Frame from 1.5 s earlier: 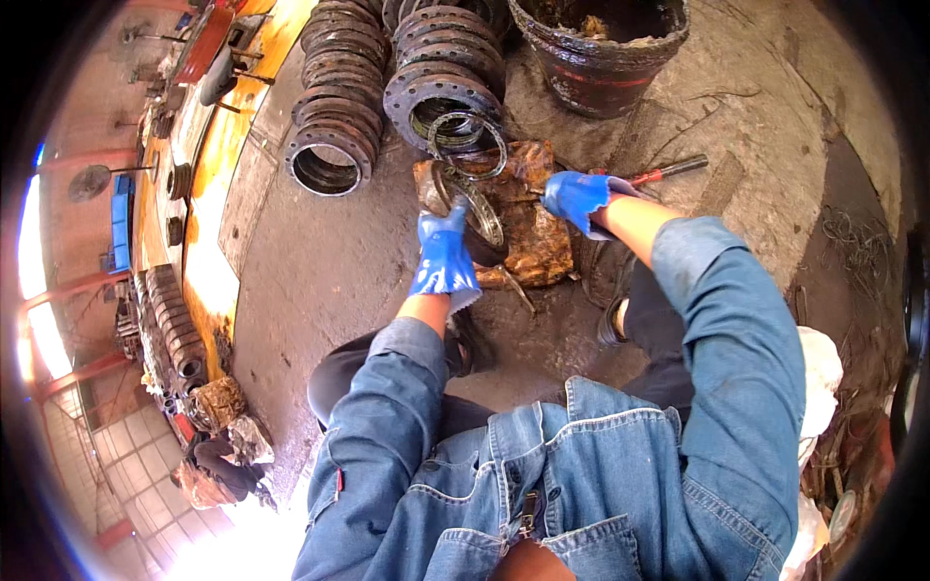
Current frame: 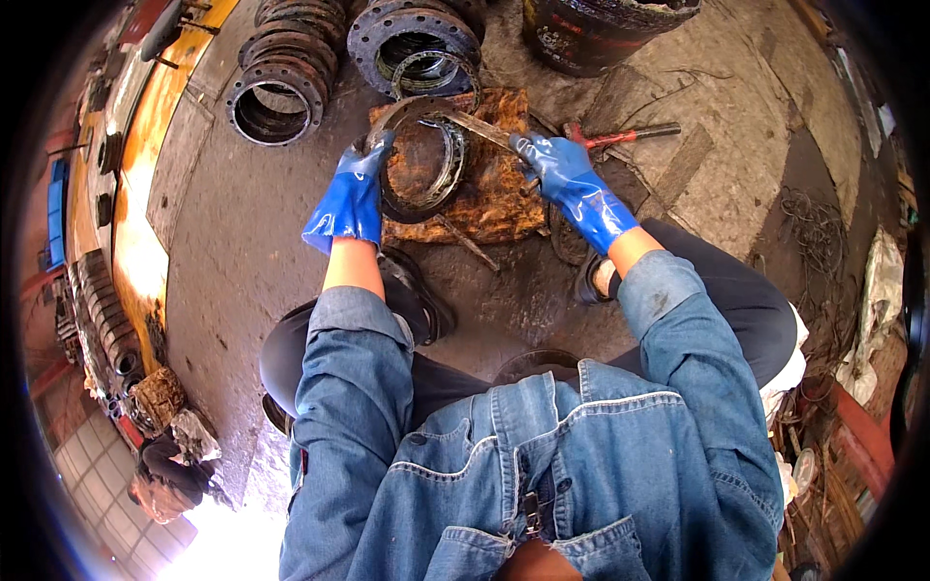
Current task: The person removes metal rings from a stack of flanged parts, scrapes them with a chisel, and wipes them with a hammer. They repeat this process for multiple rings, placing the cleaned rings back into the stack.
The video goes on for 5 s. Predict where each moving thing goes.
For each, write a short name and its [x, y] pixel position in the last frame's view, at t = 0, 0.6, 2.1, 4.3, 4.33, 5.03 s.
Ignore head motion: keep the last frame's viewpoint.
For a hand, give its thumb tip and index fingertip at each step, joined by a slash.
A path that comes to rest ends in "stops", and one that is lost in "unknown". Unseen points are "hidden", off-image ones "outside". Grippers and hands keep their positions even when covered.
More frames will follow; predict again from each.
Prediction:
flat metal scraper blade: [497, 137] [507, 193] [482, 153] [489, 144] [483, 144] [482, 208]
left hand: [388, 134]/[384, 132] [393, 132]/[388, 131] [353, 147]/[362, 155] [367, 140]/[375, 146] [363, 143]/[372, 148] [368, 137]/[370, 146]
right hand: [524, 155]/[516, 141] [521, 197]/[516, 193] [508, 160]/[502, 150] [515, 144]/[501, 137] [507, 144]/[493, 136] [503, 204]/[513, 219]

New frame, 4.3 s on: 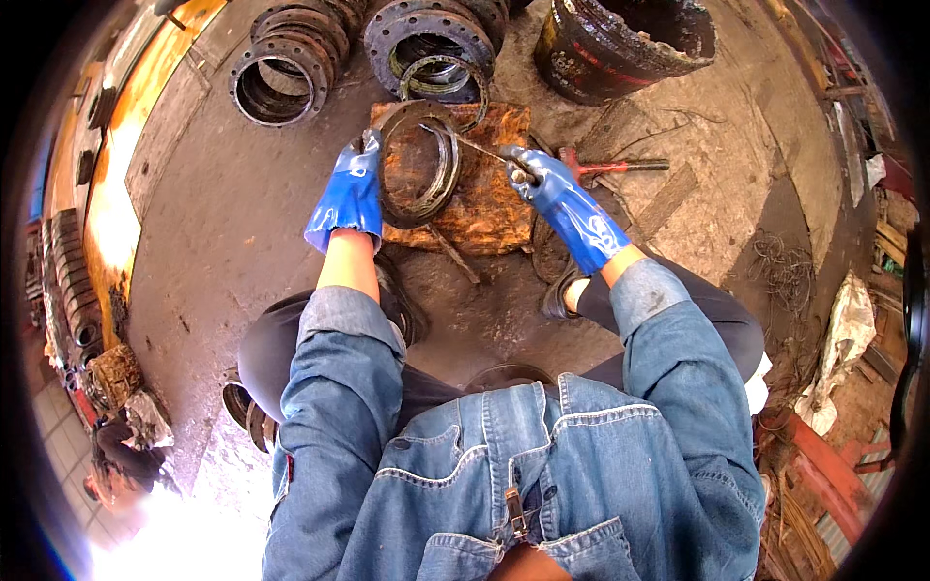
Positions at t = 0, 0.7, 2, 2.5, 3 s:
thick greasy metal ring: [414, 163] [432, 156] [422, 162] [428, 160] [453, 165]
flat metal scraper blade: [491, 154] [479, 217] [598, 77] [647, 63] [555, 75]
left hand: [374, 132]/[379, 139] [379, 127]/[377, 137] [382, 129]/[383, 138] [422, 138]/[405, 128] [467, 179]/[451, 168]
right hand: [516, 159]/[503, 148] [501, 217]/[507, 233] [636, 124]/[625, 122] [649, 108]/[657, 90] [577, 98]/[579, 92]

